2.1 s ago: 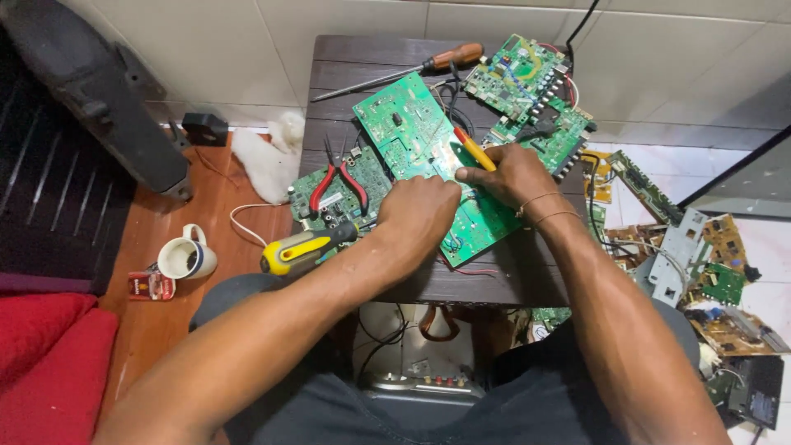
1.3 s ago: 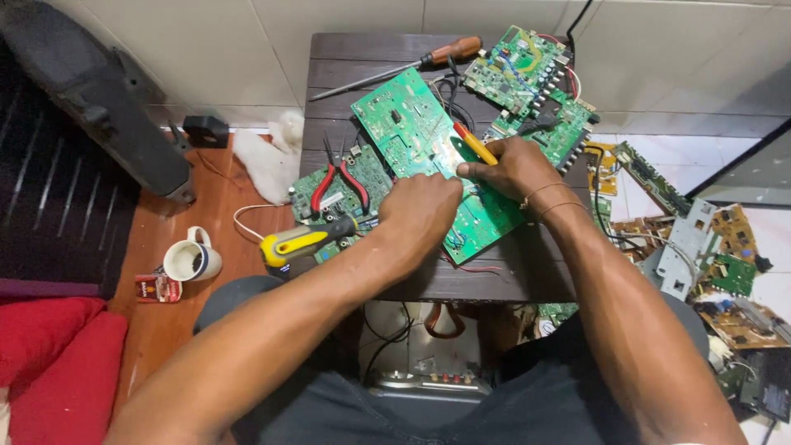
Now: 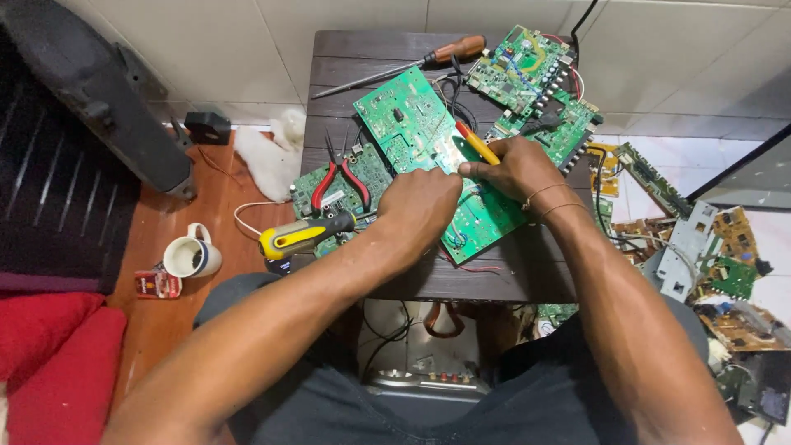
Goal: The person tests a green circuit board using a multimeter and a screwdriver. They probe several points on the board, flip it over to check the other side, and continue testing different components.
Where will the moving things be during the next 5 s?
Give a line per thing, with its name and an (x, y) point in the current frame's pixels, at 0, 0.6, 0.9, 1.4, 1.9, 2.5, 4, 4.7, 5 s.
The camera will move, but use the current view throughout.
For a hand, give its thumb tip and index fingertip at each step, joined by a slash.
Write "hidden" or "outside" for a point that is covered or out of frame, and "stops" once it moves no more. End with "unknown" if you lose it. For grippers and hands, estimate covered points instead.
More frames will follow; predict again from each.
yellow and black screwdriver: (336, 225) (340, 232) (342, 232) (341, 236) (340, 232) (342, 235) (346, 244) (341, 234) (341, 232)
left hand: (440, 191)/(442, 196) (444, 200)/(445, 205) (444, 200)/(445, 206) (442, 200)/(444, 207) (443, 198)/(445, 203) (446, 202)/(448, 208) stops

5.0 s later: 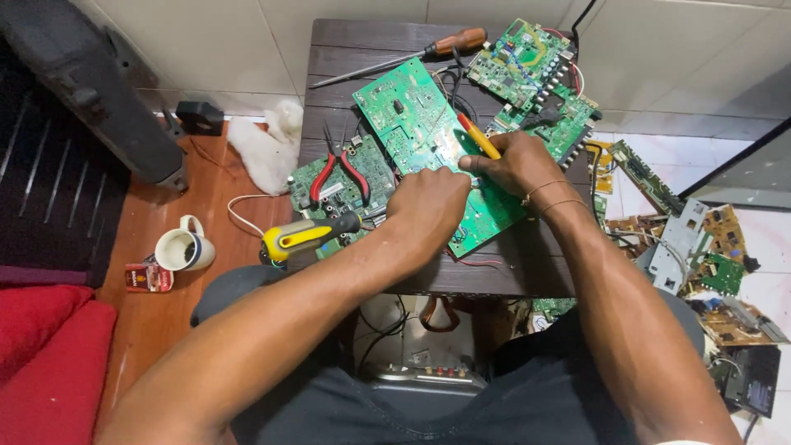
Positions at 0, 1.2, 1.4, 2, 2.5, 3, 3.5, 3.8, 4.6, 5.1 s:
yellow and black screwdriver: (341, 225) (340, 232) (339, 216) (242, 222) (238, 230) (260, 213) (282, 198) (329, 193) (415, 205) (437, 175)
yellow brush with red tip: (486, 145) (486, 145) (487, 145) (494, 143) (503, 125) (490, 114) (483, 132) stops
left hand: (447, 193)/(448, 204) (448, 201)/(451, 203) (446, 176)/(453, 173) (374, 121)/(364, 120) (382, 93)/(370, 106) (386, 70)/(380, 100) (424, 90)/(415, 104) (468, 121)/(478, 122) (416, 138)/(451, 21) (482, 176)/(487, 135)
right hand: (461, 162)/(486, 173) (461, 162)/(485, 170) (462, 161)/(487, 171) (470, 164)/(494, 170) (484, 143)/(500, 146) (480, 135)/(490, 133) (488, 141)/(494, 129) (479, 145)/(490, 135) (429, 175)/(423, 180) (461, 170)/(458, 194)

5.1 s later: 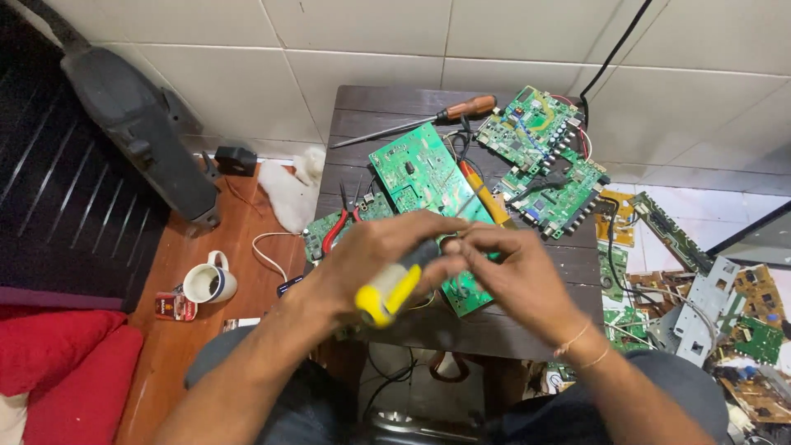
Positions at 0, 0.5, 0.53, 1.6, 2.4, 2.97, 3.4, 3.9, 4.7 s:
yellow and black screwdriver: (423, 257) (328, 197) (333, 200) (346, 207) (312, 195) (326, 201) (344, 224) (349, 208) (298, 285)
long green circuit board with cream reverse: (442, 201) (445, 219) (445, 218) (449, 220) (497, 180) (473, 223) (477, 250) (470, 242) (463, 253)
yellow brush with red tip: (489, 201) (489, 201) (477, 193) (488, 175) (557, 176) (429, 268) (426, 299) (487, 259) (495, 203)
left hand: (458, 267)/(466, 227) (380, 151)/(379, 147) (384, 158)/(383, 149) (377, 158)/(389, 137) (352, 140)/(357, 124) (371, 154)/(373, 149) (396, 178)/(387, 185) (403, 185)/(417, 196) (377, 231)/(375, 235)
right hand: (448, 250)/(447, 269) (465, 213)/(487, 195) (468, 212)/(487, 195) (460, 198)/(477, 190) (519, 188)/(520, 156) (449, 244)/(444, 234) (448, 286)/(435, 268) (484, 277)/(472, 240) (481, 200)/(477, 206)

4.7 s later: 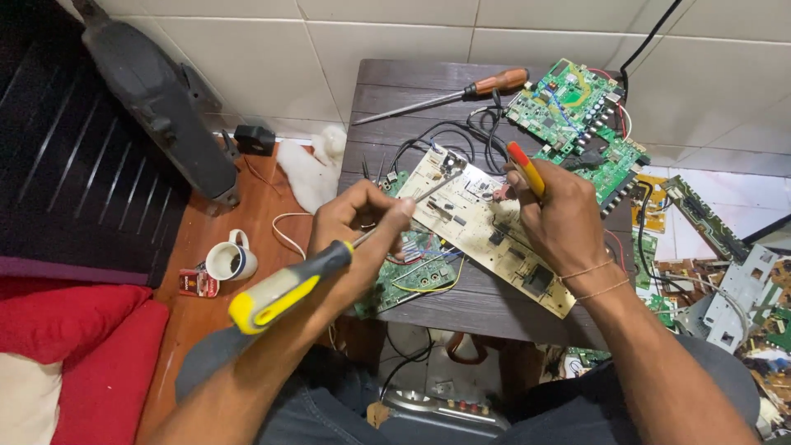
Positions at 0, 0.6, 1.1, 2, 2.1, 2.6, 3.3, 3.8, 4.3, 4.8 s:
yellow and black screwdriver: (329, 260) (360, 227) (331, 194) (358, 218) (365, 226) (385, 255) (392, 240) (386, 243) (390, 247) (381, 237)
yellow brush with red tip: (534, 179) (519, 181) (492, 188) (489, 192) (494, 190) (507, 180) stops
left hand: (412, 205)/(408, 209) (423, 175)/(441, 161) (389, 173)/(411, 169) (411, 196)/(417, 208) (414, 195)/(423, 205) (420, 212)/(429, 212) (441, 207)/(456, 209) (438, 206)/(454, 208) (440, 209)/(457, 213) (433, 199)/(450, 202)
right hand: (517, 176)/(513, 182) (505, 181)/(506, 168) (470, 192)/(491, 173) (462, 210)/(485, 176) (463, 211)/(487, 176) (482, 206)/(496, 182) (493, 201)/(491, 177) (493, 201)/(495, 184) stops

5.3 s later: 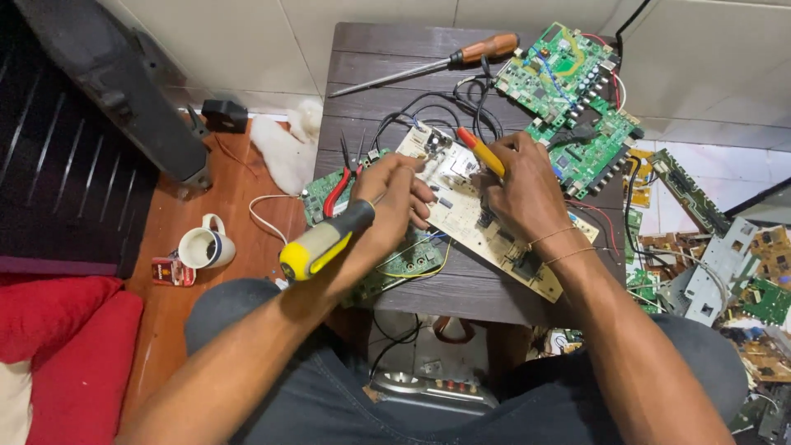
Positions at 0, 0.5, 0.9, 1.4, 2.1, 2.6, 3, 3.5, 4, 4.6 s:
yellow and black screwdriver: (353, 219) (357, 221) (349, 213) (335, 203) (352, 215) (355, 217) (345, 212) (345, 211) (348, 210) (361, 219)
left hand: (408, 172)/(428, 169) (413, 178)/(432, 175) (401, 173)/(422, 174) (392, 164)/(415, 162) (408, 181)/(429, 181) (411, 182)/(430, 184) (398, 172)/(420, 172) (398, 167)/(417, 168) (401, 171)/(422, 170) (413, 184)/(433, 187)

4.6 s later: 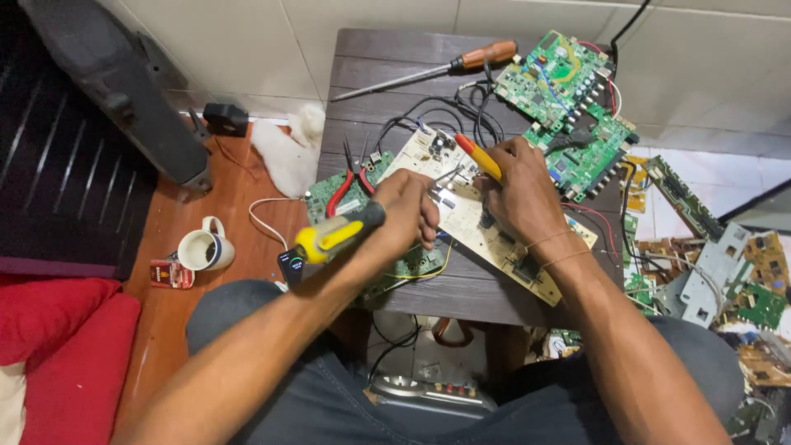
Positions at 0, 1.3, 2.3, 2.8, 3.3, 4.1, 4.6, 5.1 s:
yellow and black screwdriver: (366, 219) (359, 209) (368, 213) (328, 197) (389, 245) (451, 253) stops
long green circuit board with cream reverse: (480, 216) (480, 218) (481, 217) (483, 219) (484, 218) (512, 209) (501, 206) (501, 206)
yellow brush with red tip: (487, 163) (487, 164) (488, 165) (491, 167) (505, 157) (464, 208) (461, 204) (457, 203)
left hand: (418, 184)/(438, 188) (414, 177)/(435, 177) (422, 183)/(442, 186) (395, 155)/(420, 150) (409, 167)/(421, 152) (424, 192)/(452, 156) outside outside
right hand: (482, 176)/(480, 160) (481, 179)/(480, 159) (482, 178)/(481, 159) (483, 180)/(484, 163) (497, 162)/(494, 158) (450, 253)/(457, 244) (452, 232)/(460, 225) (446, 222)/(458, 219)

